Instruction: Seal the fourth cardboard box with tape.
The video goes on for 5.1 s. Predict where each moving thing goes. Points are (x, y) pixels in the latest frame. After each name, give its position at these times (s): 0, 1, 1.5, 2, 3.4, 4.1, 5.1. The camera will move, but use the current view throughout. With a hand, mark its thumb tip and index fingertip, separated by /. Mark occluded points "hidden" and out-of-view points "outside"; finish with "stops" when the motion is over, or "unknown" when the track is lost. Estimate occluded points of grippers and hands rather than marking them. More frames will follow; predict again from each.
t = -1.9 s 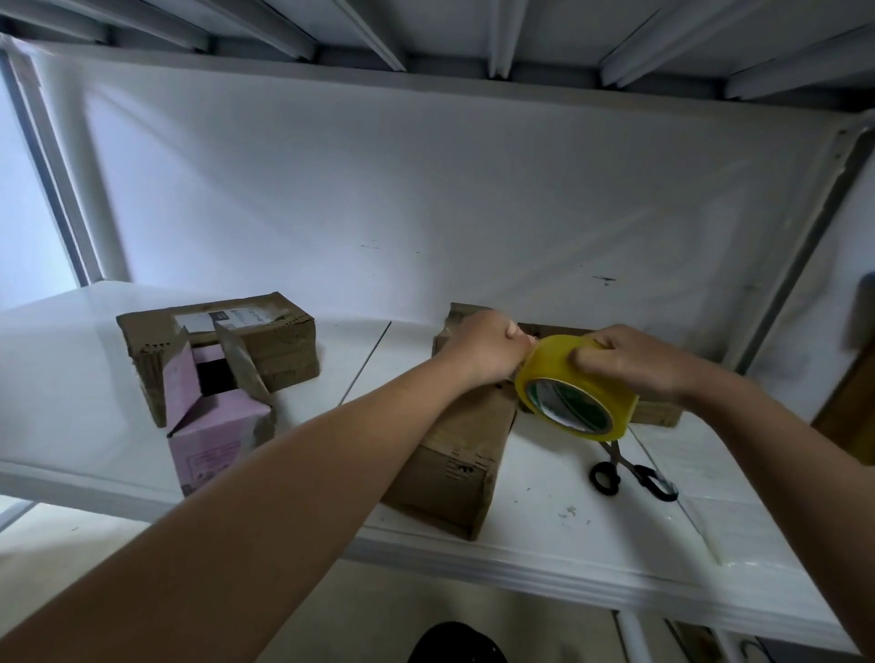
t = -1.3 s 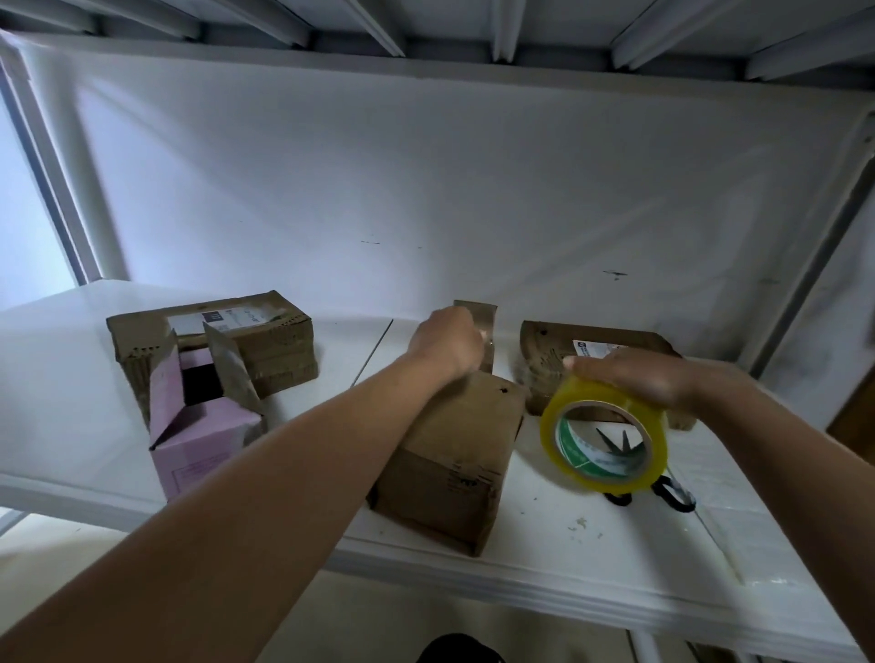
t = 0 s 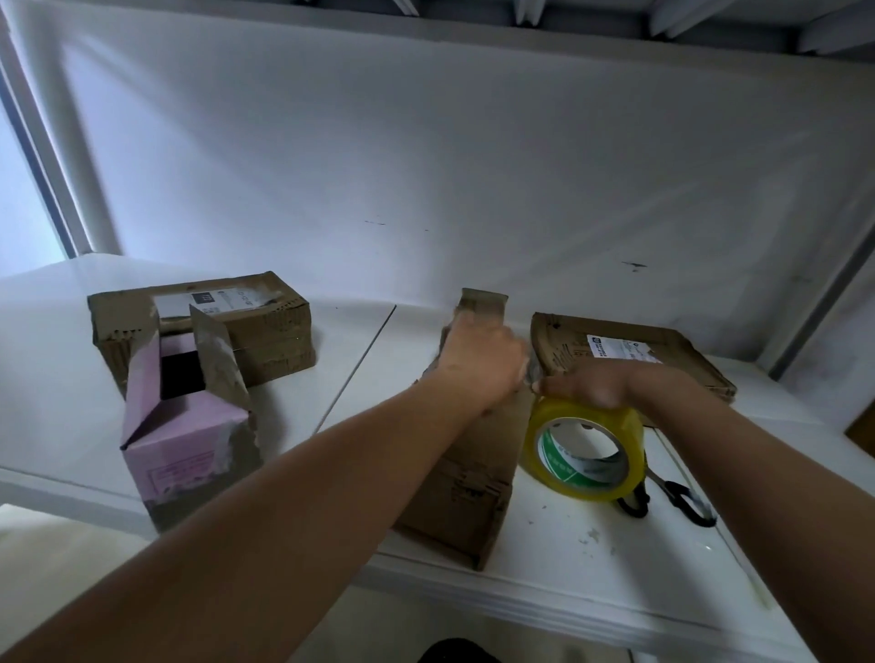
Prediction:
yellow tape roll: (585, 446) (574, 452) (572, 452) (571, 449) (571, 449) (576, 396) (444, 335)
brown cardboard box with label: (468, 472) (468, 472) (468, 472) (468, 472) (446, 457) (444, 455) (397, 461)
left hand: (521, 350)/(509, 351) (499, 374)/(531, 323) (529, 373)/(555, 310) (462, 363)/(493, 298) (444, 370)/(420, 383) (426, 380)/(405, 413) (397, 357)/(399, 373)
right hand: (528, 376)/(549, 397) (531, 381)/(546, 408) (530, 383)/(544, 406) (526, 380)/(542, 405) (525, 380)/(538, 412) (592, 349)/(576, 376) (452, 274)/(444, 304)

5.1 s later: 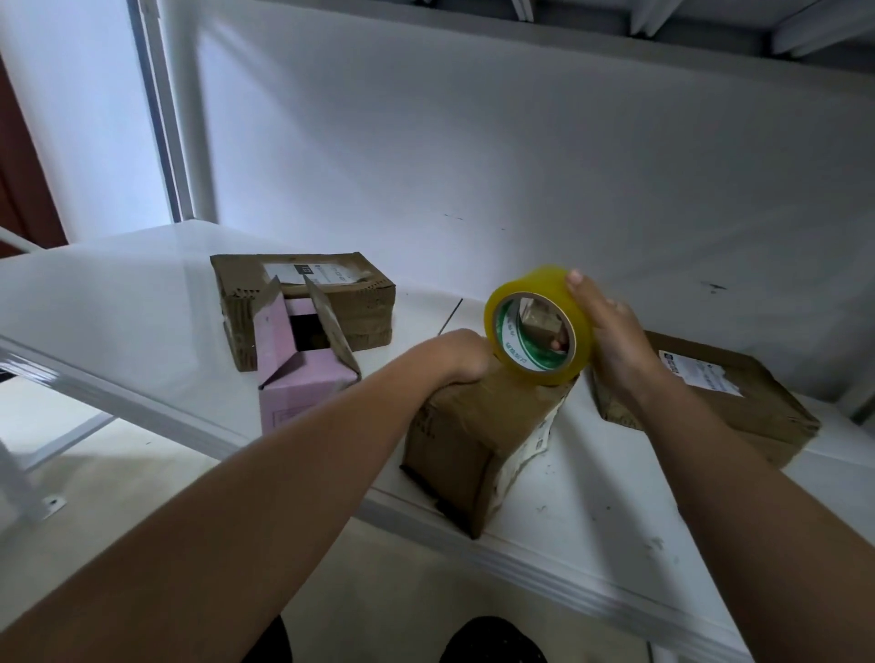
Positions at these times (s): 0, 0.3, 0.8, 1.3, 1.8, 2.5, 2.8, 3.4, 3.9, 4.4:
yellow tape roll: (539, 328) (539, 327) (623, 379) (622, 382) (600, 473) (596, 473) (603, 428) (541, 362) (551, 361) (576, 382)
brown cardboard box with label: (485, 437) (488, 437) (485, 431) (489, 436) (497, 434) (484, 440) (480, 429) (500, 434) (499, 420) (490, 420)
left hand: (481, 345)/(478, 360) (486, 352)/(480, 357) (469, 348)/(468, 354) (522, 333)/(477, 351) (543, 336)/(539, 332) (574, 402)/(526, 364) (516, 378)/(494, 384) (522, 493)/(485, 377) (496, 446)/(475, 344) (495, 445)/(470, 353)
right hand: (562, 272)/(538, 299) (536, 254)/(526, 298) (583, 306)/(584, 354) (629, 313)/(604, 365) (577, 406)/(574, 440) (574, 405)/(567, 429) (615, 367)/(586, 399) (535, 308)/(525, 348) (542, 313)/(526, 343) (547, 318)/(542, 355)

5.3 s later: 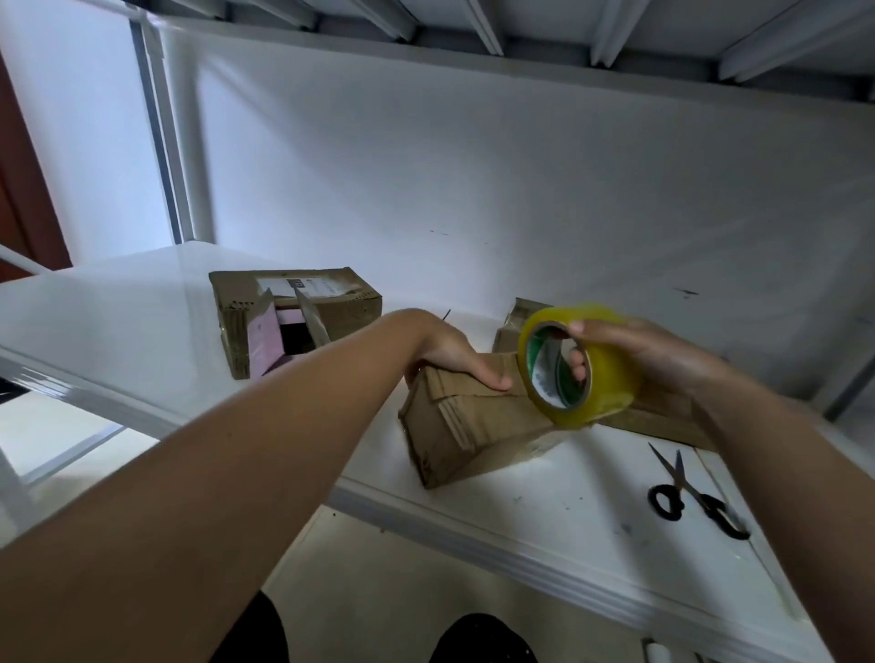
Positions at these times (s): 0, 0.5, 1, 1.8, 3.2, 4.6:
yellow tape roll: (577, 366) (542, 340) (583, 436) (570, 370) (595, 436) (521, 316)
brown cardboard box with label: (481, 417) (487, 417) (482, 413) (490, 419) (478, 419) (471, 400)
left hand: (512, 386)/(474, 398) (522, 404)/(480, 334) (512, 400)/(472, 328) (480, 376)/(462, 399) (523, 421)/(489, 354) (524, 417)/(478, 320)
right hand: (568, 334)/(564, 352) (539, 284)/(525, 324) (549, 375)/(547, 400) (580, 327)/(555, 353) (559, 367)/(565, 399) (528, 259)/(516, 291)

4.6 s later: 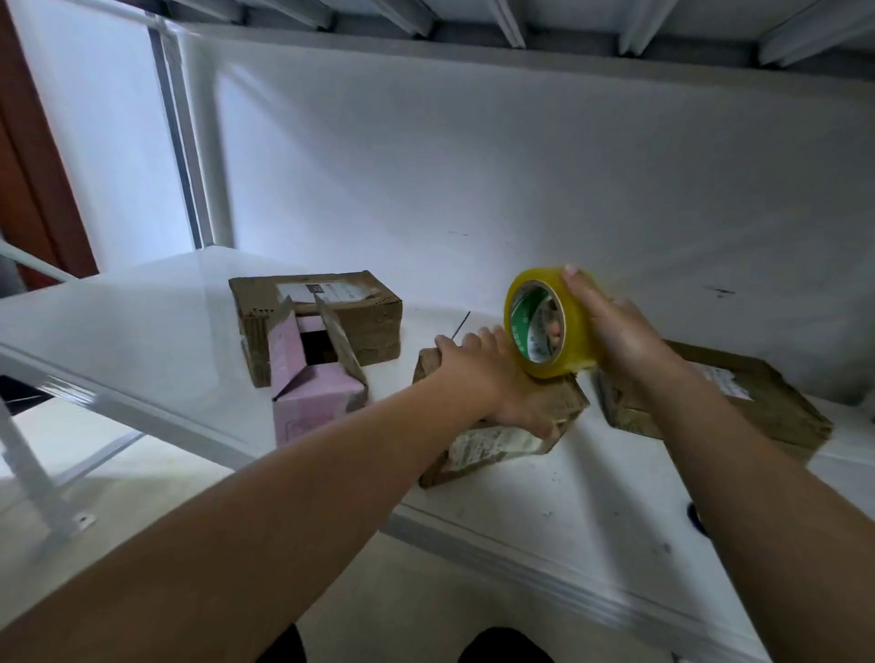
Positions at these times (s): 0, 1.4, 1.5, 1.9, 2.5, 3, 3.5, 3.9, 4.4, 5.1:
yellow tape roll: (551, 323) (577, 386) (557, 373) (528, 351) (575, 422) (575, 465) (579, 404) (553, 325) (552, 436) (538, 437)
brown cardboard box with label: (498, 410) (487, 418) (481, 411) (478, 414) (465, 411) (473, 410) (479, 409) (494, 394) (478, 388) (479, 388)
black-handled scissors: (697, 518) (697, 518) (697, 518) (697, 518) (697, 518) (697, 518) (697, 518) (697, 518) (697, 518) (720, 499)
left hand: (555, 429)/(503, 325) (517, 363)/(493, 380) (501, 362)/(475, 358) (512, 431)/(469, 331) (508, 433)/(482, 329) (506, 431)/(516, 354) (521, 402)/(513, 367) (526, 426)/(501, 334) (509, 390)/(478, 308) (506, 384)/(484, 319)
right hand: (559, 263)/(545, 296) (567, 364)/(560, 368) (552, 351)/(541, 352) (526, 301)/(514, 329) (526, 353)/(540, 379) (519, 398)/(544, 416) (571, 382)/(561, 385) (546, 264)/(538, 302) (524, 378)/(526, 409) (711, 479)/(744, 492)

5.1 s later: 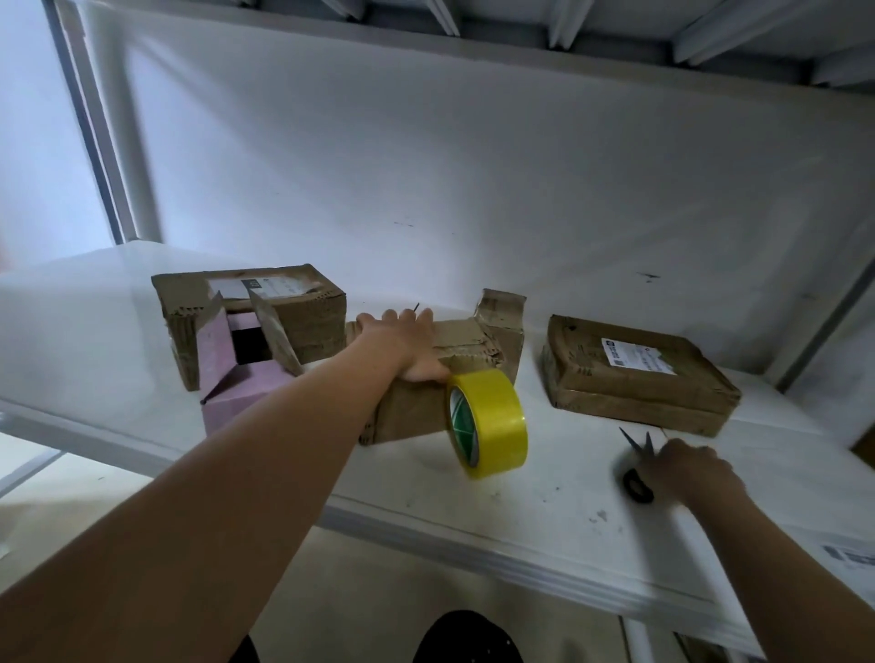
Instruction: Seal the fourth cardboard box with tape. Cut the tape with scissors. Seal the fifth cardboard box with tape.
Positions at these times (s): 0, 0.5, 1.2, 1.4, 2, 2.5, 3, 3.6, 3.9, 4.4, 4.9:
yellow tape roll: (487, 422) (487, 422) (485, 424) (485, 425) (487, 431) (488, 430) (487, 428) (486, 428) (486, 429) (497, 437) (493, 441)
black-handled scissors: (647, 466) (660, 483) (530, 367) (551, 382) (533, 360) (501, 352) (503, 350) (575, 479) stops
left hand: (452, 373)/(429, 309) (445, 368)/(429, 313) (472, 375)/(435, 322) (472, 374)/(435, 320) (473, 379)/(438, 316) (474, 380)/(437, 316) (472, 376)/(436, 315) (473, 375)/(435, 318) (474, 376)/(433, 317) (502, 369)/(499, 335) (496, 383)/(487, 387)
right hand: (641, 449)/(669, 458) (639, 485)/(672, 493) (552, 405)/(556, 391) (566, 418)/(579, 406) (569, 395)/(575, 376) (539, 385)/(541, 372) (542, 384)/(541, 370) (546, 399)/(540, 400) (486, 375)/(477, 383) (504, 394)/(484, 416) (499, 402)/(490, 429)

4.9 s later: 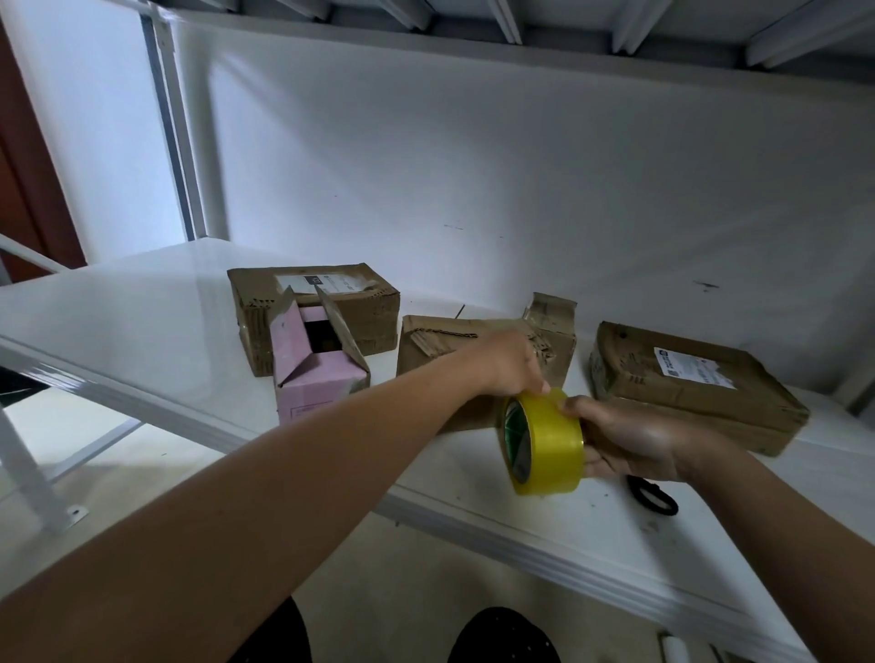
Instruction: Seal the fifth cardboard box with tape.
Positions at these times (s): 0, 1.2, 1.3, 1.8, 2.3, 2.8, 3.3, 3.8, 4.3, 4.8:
yellow tape roll: (541, 443) (592, 452) (591, 449) (593, 451) (592, 451) (592, 450) (594, 440) (594, 452) (612, 451) (559, 411)
brown cardboard box with label: (472, 372) (478, 373) (475, 373) (480, 360) (473, 412) (462, 412) (468, 384) (501, 389) (484, 347) (463, 339)
left hand: (549, 384)/(539, 388) (511, 358)/(498, 327) (536, 341)/(514, 320) (503, 304)/(455, 301) (539, 382)/(514, 357) (511, 413)/(491, 364) (482, 347)/(502, 347) (568, 344)/(519, 314) (469, 376)/(525, 309) (564, 333)/(527, 345)
right hand: (551, 404)/(541, 430) (596, 384)/(581, 392) (591, 381)/(576, 390) (595, 382)/(579, 390) (594, 383)/(576, 390) (596, 382)/(578, 390) (602, 372)/(581, 379) (577, 381)/(561, 387) (598, 376)/(573, 384) (543, 336)/(527, 344)

